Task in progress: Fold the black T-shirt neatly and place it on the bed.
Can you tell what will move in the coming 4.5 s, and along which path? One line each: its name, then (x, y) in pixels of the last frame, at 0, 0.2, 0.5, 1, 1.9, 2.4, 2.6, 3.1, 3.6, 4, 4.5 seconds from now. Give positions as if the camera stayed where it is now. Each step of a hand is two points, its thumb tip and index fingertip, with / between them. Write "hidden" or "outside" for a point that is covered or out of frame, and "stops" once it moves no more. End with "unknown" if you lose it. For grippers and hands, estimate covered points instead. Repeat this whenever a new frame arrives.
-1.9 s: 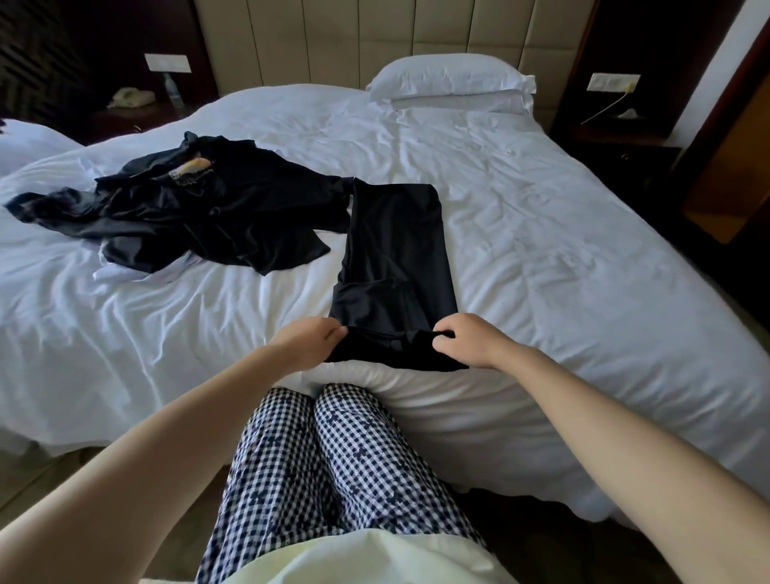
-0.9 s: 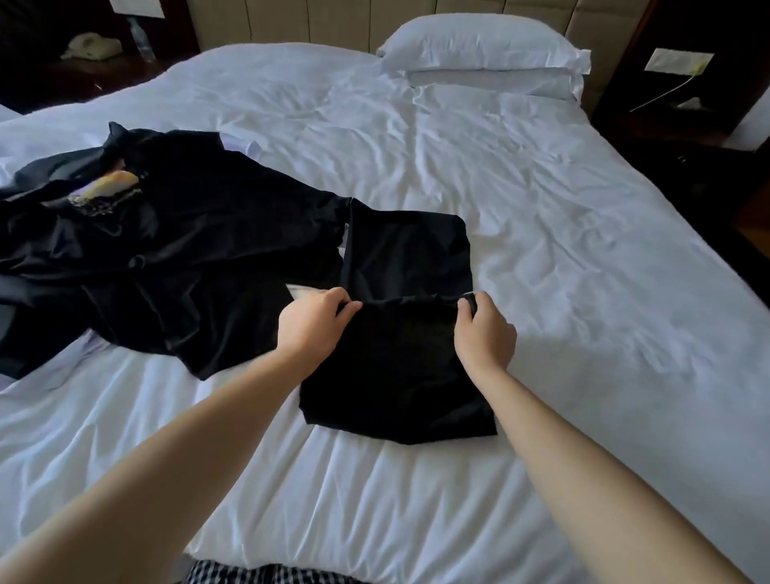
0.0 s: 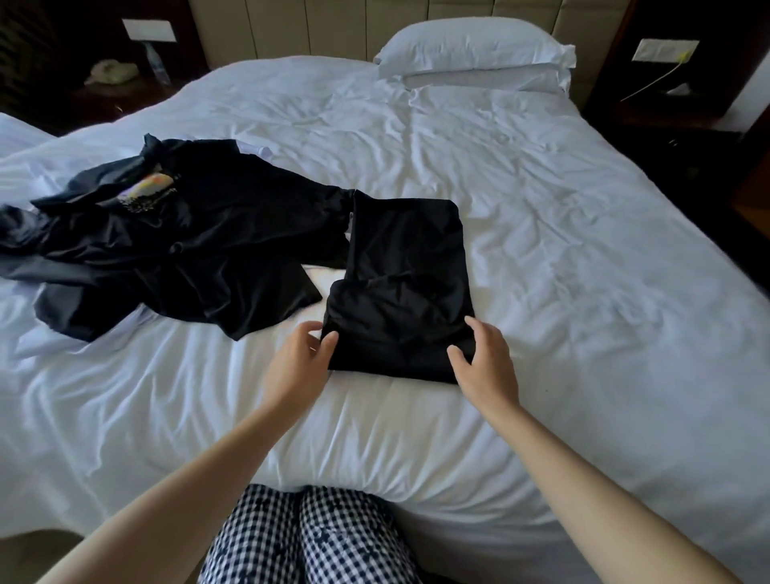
plain-looking black T-shirt: (403, 289) (403, 289) (405, 294) (402, 311) (422, 274) (427, 262) (427, 227) (444, 106) (418, 332) (409, 367) (404, 381)
left hand: (333, 332)/(324, 327) (335, 345)/(330, 328) (331, 352)/(351, 341) (331, 383)/(340, 351) (276, 101)/(281, 95) (306, 7)/(318, 19) outside outside (310, 245)/(309, 237) (334, 288)/(330, 285) (343, 306)/(333, 300)
right hand: (453, 345)/(467, 318) (459, 358)/(480, 333) (473, 367)/(456, 355) (477, 399)/(453, 372) (607, 111)/(615, 116) outside/(641, 17) outside outside (555, 231)/(545, 249) (504, 282)/(499, 289) (472, 304)/(476, 305)

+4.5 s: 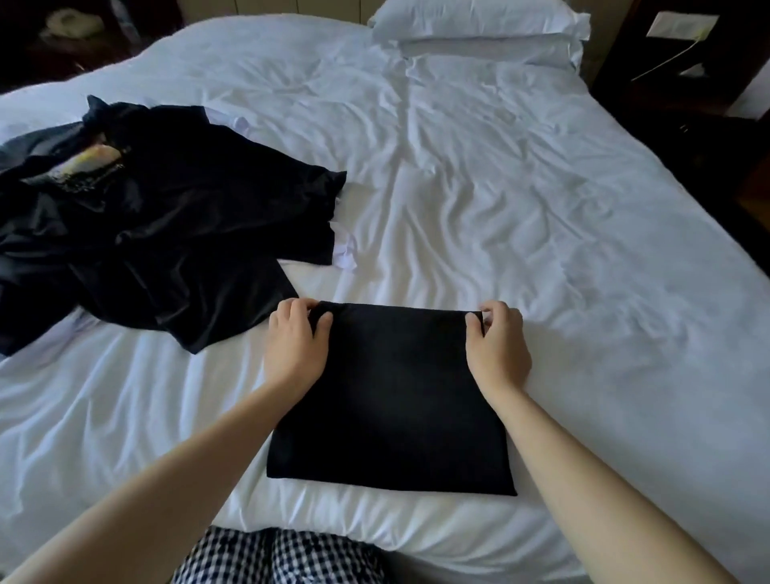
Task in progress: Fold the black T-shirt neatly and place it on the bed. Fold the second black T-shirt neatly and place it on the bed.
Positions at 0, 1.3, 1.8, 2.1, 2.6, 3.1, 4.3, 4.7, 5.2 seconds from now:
plain-looking black T-shirt: (395, 400) (399, 408) (510, 365) (634, 301) (708, 228) (663, 235) (685, 232) stops
left hand: (325, 312)/(313, 304) (330, 359)/(318, 316) (434, 319)/(422, 266) (571, 264)/(556, 209) (666, 200)/(652, 159) (632, 223)/(612, 191) (469, 299)/(460, 246) (259, 301)/(250, 243) (80, 285)/(70, 237)
right hand: (476, 312)/(480, 313) (475, 395)/(468, 348) (594, 343)/(583, 288) (720, 286)/(712, 237) outside (721, 233)/(713, 210) (549, 291)/(553, 251) (331, 268)/(337, 212) (143, 242)/(141, 196)

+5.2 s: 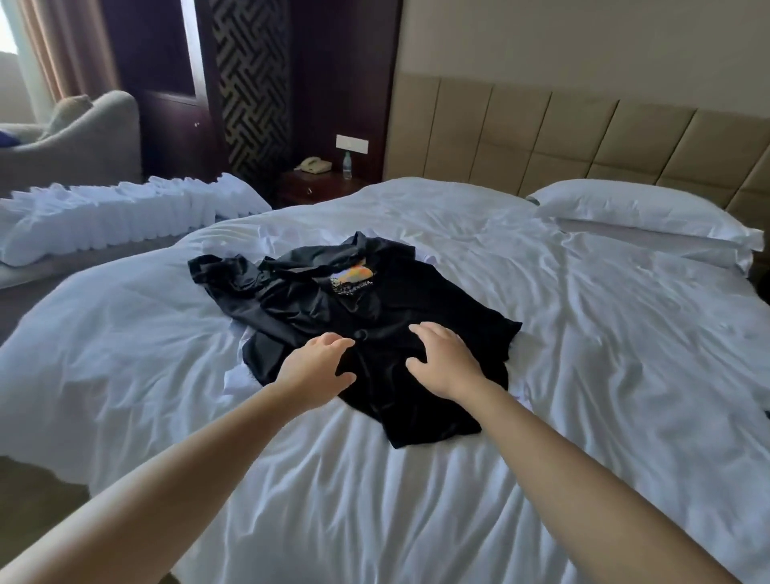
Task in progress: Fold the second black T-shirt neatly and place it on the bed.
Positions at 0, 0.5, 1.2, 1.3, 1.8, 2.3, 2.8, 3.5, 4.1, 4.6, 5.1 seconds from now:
black T-shirt with colorful print: (355, 293) (355, 293) (400, 360) (429, 379) (633, 414) (643, 430) (610, 507) (578, 512) (579, 508) (572, 501) (560, 542)
left hand: (353, 369)/(354, 334) (323, 328)/(325, 312) (374, 348)/(371, 340) (404, 355)/(396, 349) (673, 269)/(670, 280) (694, 303)/(673, 315) (580, 457)/(583, 454) (558, 483)/(563, 481) (471, 529)/(477, 496) (463, 530)/(466, 497) (466, 497)/(460, 495)
right hand: (409, 355)/(411, 321) (349, 311)/(355, 275) (422, 318)/(414, 329) (457, 324)/(449, 336) outside outside (665, 425)/(664, 424) (625, 483)/(628, 475) (555, 567)/(549, 526) (590, 524)/(578, 510) (627, 537)/(628, 553)

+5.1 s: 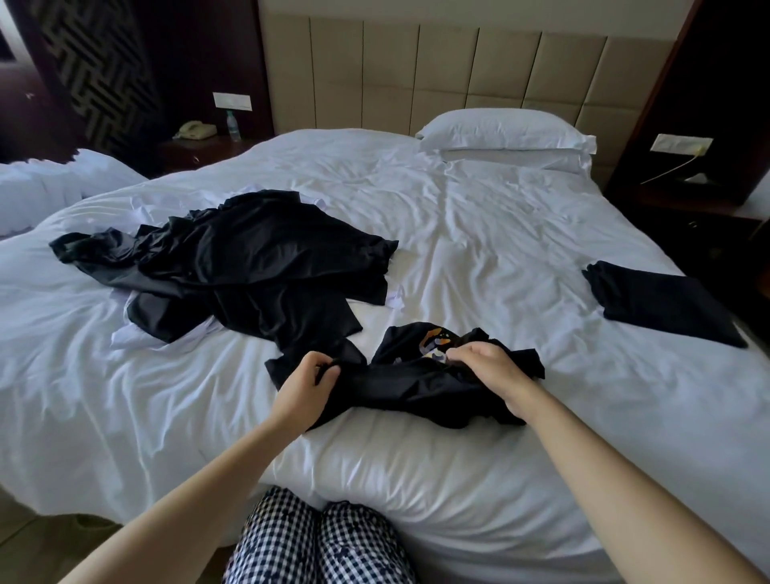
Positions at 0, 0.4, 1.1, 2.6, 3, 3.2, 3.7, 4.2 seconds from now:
black T-shirt with colorful print: (409, 377) (409, 385) (411, 385) (535, 137) (494, 288) (490, 312) (484, 353) (480, 357)
left hand: (336, 365)/(332, 366) (344, 394)/(325, 377) (318, 379)/(320, 379) (472, 54)/(470, 50) (433, 306)/(434, 302) (420, 370)/(424, 365) (402, 439)/(407, 437) (386, 440)/(401, 440)
right hand: (444, 355)/(448, 366) (457, 400)/(459, 376) (480, 357)/(480, 361) (672, 65)/(659, 75) (606, 315)/(599, 318) (586, 382)/(583, 382) (587, 474)/(577, 467) (591, 477)/(571, 470)

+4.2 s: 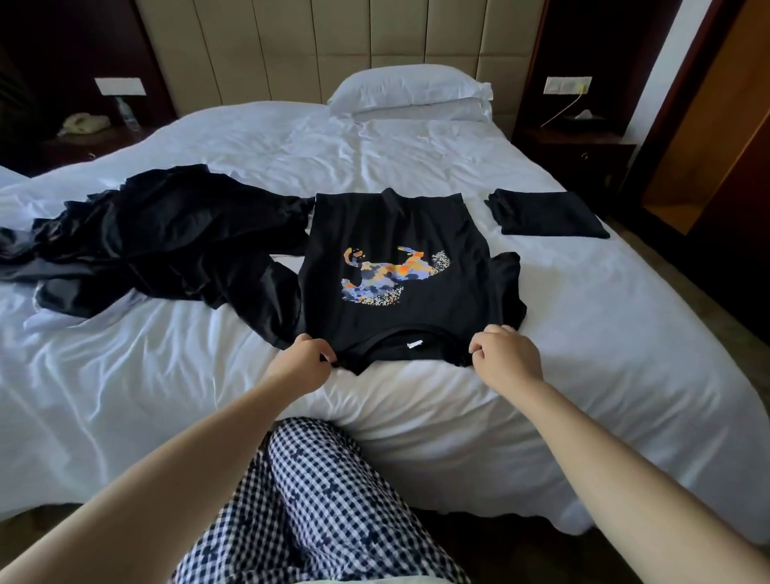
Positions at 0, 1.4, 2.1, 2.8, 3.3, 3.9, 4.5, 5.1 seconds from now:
black T-shirt with colorful print: (395, 277) (394, 265) (379, 269) (396, 273) stops
left hand: (318, 358)/(333, 356) (219, 286)/(210, 293) (201, 321)/(202, 313) (267, 324)/(262, 309) (412, 325)/(412, 311) (515, 344)/(520, 316) (512, 298)/(505, 292) (491, 267)/(489, 267)
right hand: (485, 345)/(472, 346) (266, 258)/(266, 255) (240, 280)/(241, 272) (311, 304)/(302, 293) (468, 302)/(455, 291) (530, 321)/(516, 302) (519, 293)/(512, 291) (526, 270)/(516, 266)

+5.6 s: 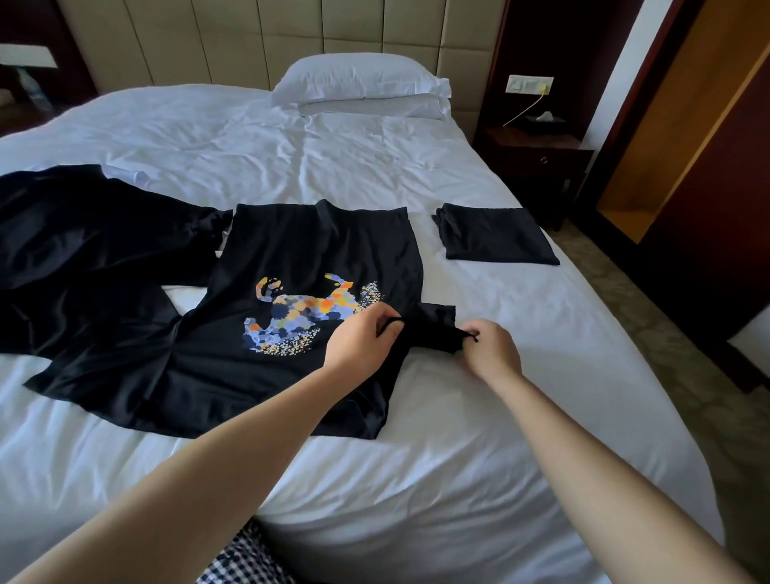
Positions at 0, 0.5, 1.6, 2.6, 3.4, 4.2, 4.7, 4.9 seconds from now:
black T-shirt with colorful print: (307, 313) (294, 308) (246, 315) (239, 326) (238, 378) (253, 367) (275, 348) (275, 348)
left hand: (398, 320)/(397, 321) (296, 327)/(284, 342) (117, 415)/(117, 396) (150, 418)/(175, 404) (135, 490)/(165, 490) (254, 291)/(261, 288) (271, 288)/(265, 279) (271, 287)/(264, 286)
right hand: (475, 342)/(458, 343) (289, 252)/(263, 249) (147, 358)/(120, 362) (285, 409)/(254, 403) (250, 521)/(254, 493) (304, 262)/(297, 258) (305, 263)/(291, 248) (307, 262)/(302, 259)

